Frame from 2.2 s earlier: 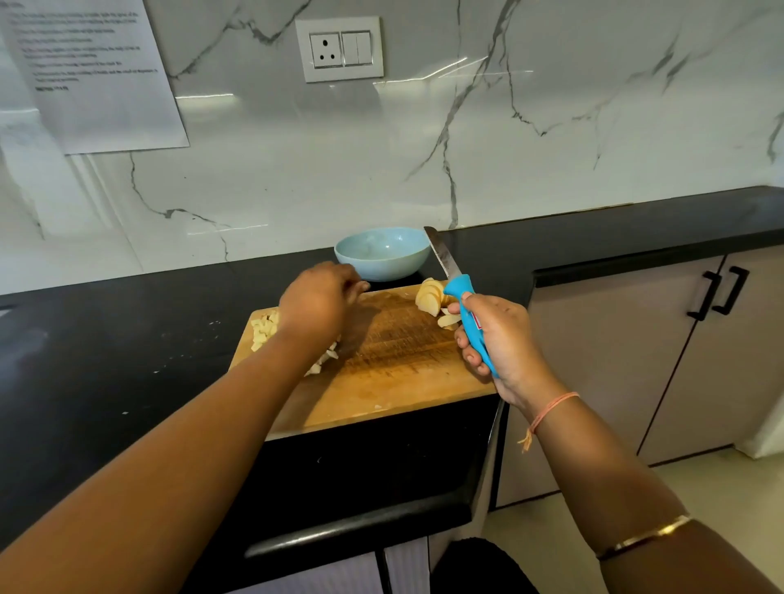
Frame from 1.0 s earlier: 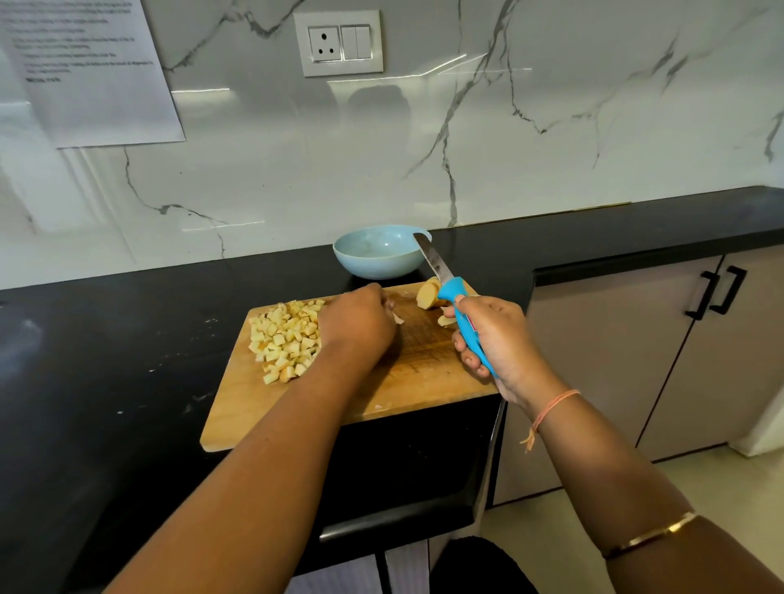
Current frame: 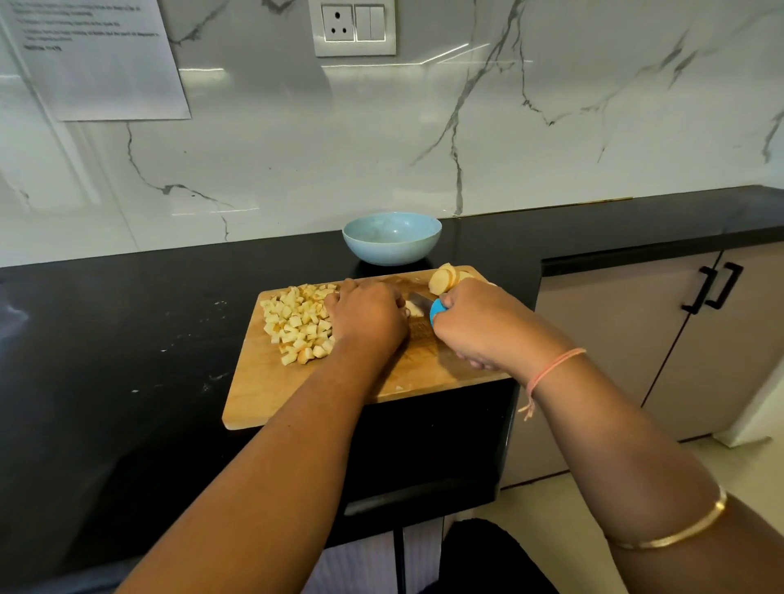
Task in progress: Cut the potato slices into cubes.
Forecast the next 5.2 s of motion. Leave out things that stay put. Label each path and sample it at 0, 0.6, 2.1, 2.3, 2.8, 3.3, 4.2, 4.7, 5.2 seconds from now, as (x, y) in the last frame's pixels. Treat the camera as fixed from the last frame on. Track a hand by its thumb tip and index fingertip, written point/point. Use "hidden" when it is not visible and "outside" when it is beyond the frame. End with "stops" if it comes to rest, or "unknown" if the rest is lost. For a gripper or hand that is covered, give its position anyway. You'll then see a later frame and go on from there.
blue-handled knife: (437, 311) (438, 314) (438, 323) (460, 334) (426, 320) (451, 322) (477, 288) (485, 284) (487, 283)
left hand: (401, 301)/(399, 303) (398, 302)/(396, 311) (394, 299)/(388, 278) (391, 304)/(388, 283) (381, 297)/(378, 282) (367, 286)/(370, 268) (428, 288)/(418, 273) (458, 290)/(436, 267) (451, 284)/(416, 274)
right hand: (437, 312)/(434, 315) (435, 322)/(435, 312) (434, 330)/(432, 316) (458, 342)/(453, 323) (420, 327)/(419, 307) (448, 325)/(446, 321) (482, 289)/(472, 283) (490, 283)/(475, 288) (491, 283)/(477, 288)

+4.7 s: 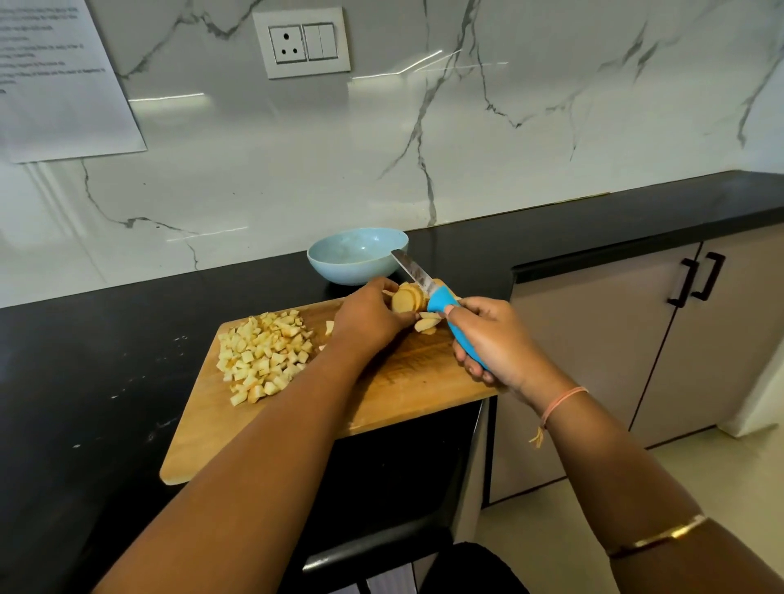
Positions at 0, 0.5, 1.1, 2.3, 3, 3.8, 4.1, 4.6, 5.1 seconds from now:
blue-handled knife: (443, 303) (445, 301) (439, 303) (388, 338) (383, 339) (373, 341) (373, 356) (430, 345) (426, 347)
stack of round potato slices: (404, 300) (390, 303) (359, 324) (358, 336) (355, 336) (354, 336) (356, 336) hidden hidden
left hand: (421, 308)/(398, 285) (411, 303)/(378, 294) (381, 321)/(337, 314) (349, 338)/(351, 325) (346, 335)/(350, 333) (340, 323)/(333, 303) (333, 327)/(329, 301) (382, 315)/(347, 294) (378, 320)/(350, 276)
right hand: (447, 301)/(434, 307) (447, 301)/(435, 307) (445, 304)/(433, 318) (383, 346)/(386, 333) (376, 346)/(379, 331) (367, 347)/(369, 332) (367, 365)/(370, 353) (425, 350)/(422, 326) (418, 349)/(416, 334)

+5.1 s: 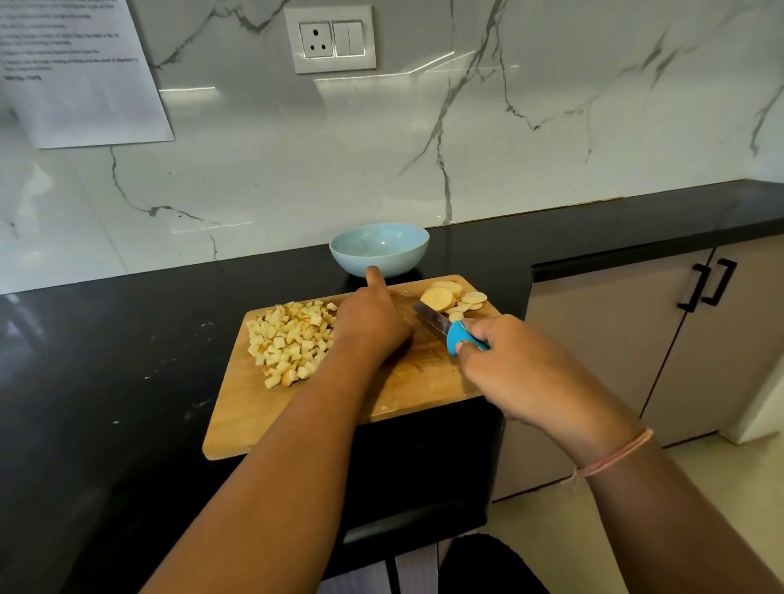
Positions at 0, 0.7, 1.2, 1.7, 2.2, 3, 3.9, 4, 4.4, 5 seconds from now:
blue-handled knife: (458, 337) (410, 328) (434, 346) (415, 350) (396, 335) (394, 340) (373, 357) (397, 351) (389, 381) (441, 347)
stack of round potato slices: hidden (383, 319) (382, 320) (384, 322) (381, 322) (385, 323) (388, 337) hidden hidden hidden
left hand: (404, 312)/(377, 268) (385, 323)/(365, 274) (382, 326)/(363, 280) (379, 325)/(359, 281) (360, 327)/(348, 286) (359, 328)/(346, 292) (350, 305)/(352, 277) (354, 308)/(358, 280) (346, 295)/(356, 277) (342, 288)/(351, 269)
right hand: (452, 338)/(447, 324) (402, 336)/(403, 317) (431, 353)/(428, 331) (406, 362)/(406, 341) (390, 340)/(392, 324) (382, 352)/(387, 338) (371, 370)/(371, 337) (390, 361)/(392, 323) (386, 393)/(389, 335) (433, 345)/(435, 325)

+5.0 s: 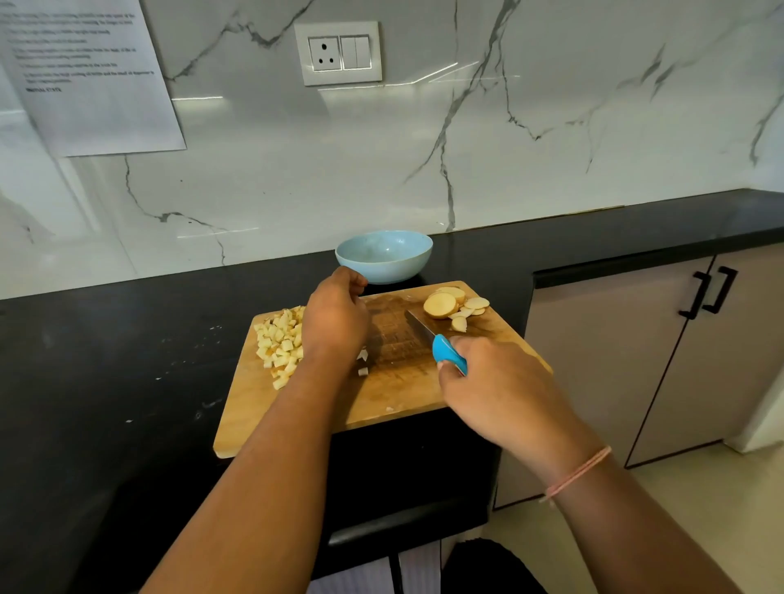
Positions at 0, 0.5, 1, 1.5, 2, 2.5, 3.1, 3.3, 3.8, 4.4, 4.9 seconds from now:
blue-handled knife: (443, 350) (493, 329) (501, 340) (458, 342) (437, 346) (437, 338) (447, 345) (438, 348) (438, 369) (428, 354) (432, 353)
small potato slice: (459, 323) (459, 323) (452, 326) (408, 327) (406, 329) (407, 328) (406, 329) (403, 328) (410, 329) stops
left hand: (348, 293)/(356, 275) (433, 308)/(427, 302) (439, 307)/(432, 298) (385, 317)/(392, 312) (388, 324)/(393, 325) (382, 321)/(381, 311) (381, 321)/(367, 300) (380, 321)/(366, 302) (386, 319)/(369, 303) stops
right hand: (436, 348)/(438, 329) (493, 330)/(490, 312) (498, 339)/(497, 315) (453, 342)/(451, 329) (430, 350)/(431, 324) (434, 337)/(432, 316) (442, 346)/(437, 321) (433, 351)/(431, 327) (431, 382)/(431, 331) (422, 359)/(420, 322) (427, 363)/(426, 335)

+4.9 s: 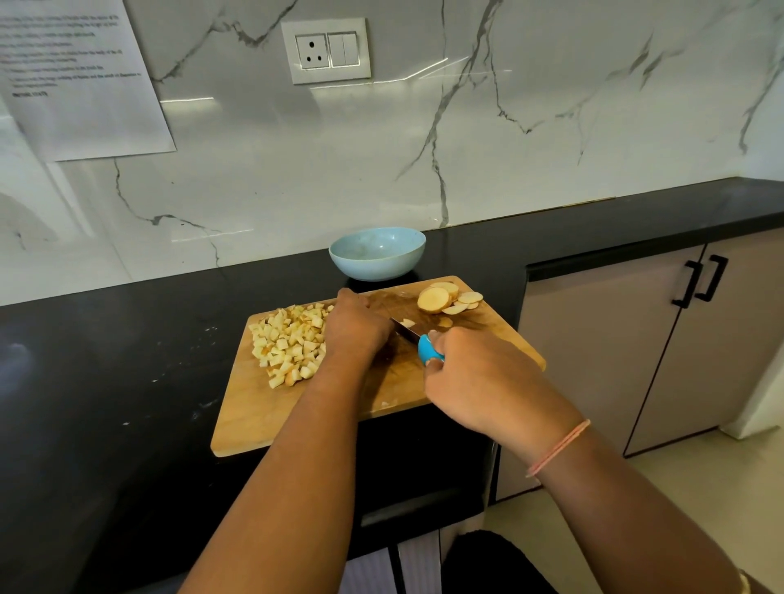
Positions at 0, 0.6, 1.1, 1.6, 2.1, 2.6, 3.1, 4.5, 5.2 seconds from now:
blue-handled knife: (426, 348) (467, 329) (479, 315) (474, 288) (470, 290) (463, 293) (456, 296) (416, 314) (413, 320)
stack of wide potato slices: (434, 299) (434, 299) (434, 299) (438, 297) (433, 298) (410, 323) (405, 324) (396, 320) (392, 321)
left hand: (382, 318)/(361, 301) (415, 314)/(417, 316) (369, 320)/(354, 322) (438, 302)/(425, 284) (445, 307)/(421, 283) (412, 292)/(384, 305) (378, 296)/(376, 260) (393, 316)/(381, 328) (383, 320)/(371, 303)
right hand: (422, 357)/(420, 330) (467, 330)/(460, 307) (481, 316)/(477, 290) (476, 288)/(465, 294) (470, 289)/(461, 293) (465, 294)/(454, 296) (458, 297)/(449, 296) (416, 320)/(415, 321) (411, 326)/(408, 314)

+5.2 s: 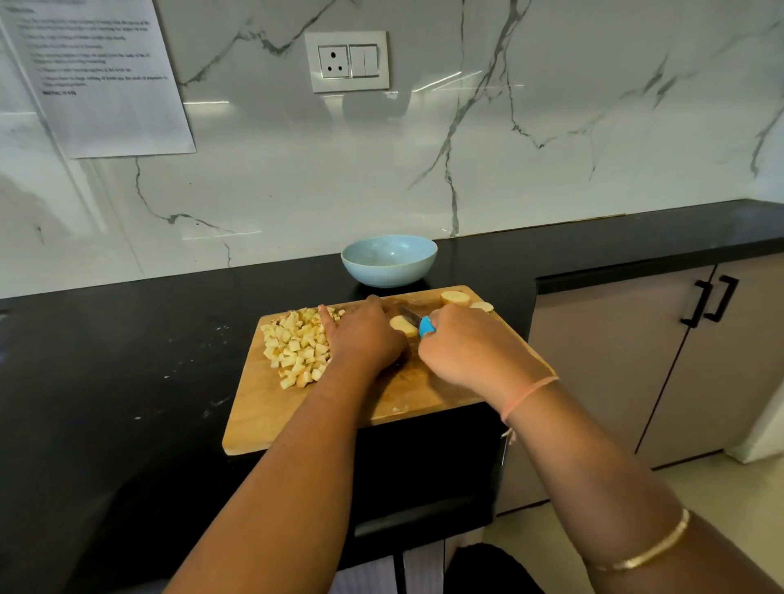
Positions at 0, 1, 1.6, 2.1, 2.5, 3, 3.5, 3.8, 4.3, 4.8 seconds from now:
blue-handled knife: (426, 326) (416, 332) (465, 343) (466, 335) (459, 333) (452, 344) (452, 343) (450, 342) (452, 346) (447, 338)
left hand: (394, 325)/(382, 308) (386, 323)/(379, 307) (415, 309)/(381, 300) (416, 314)/(390, 299) (410, 320)/(397, 292) (415, 323)/(400, 292) (414, 325)/(405, 310) (413, 324)/(406, 328) (412, 329)/(394, 293) (413, 325)/(401, 326)
right hand: (424, 332)/(421, 320) (409, 343)/(411, 341) (458, 348)/(449, 329) (462, 337)/(457, 308) (453, 334)/(452, 308) (444, 346)/(443, 323) (444, 344)/(445, 321) (444, 344)/(443, 323) (445, 347)/(445, 330) (441, 342)/(440, 319)

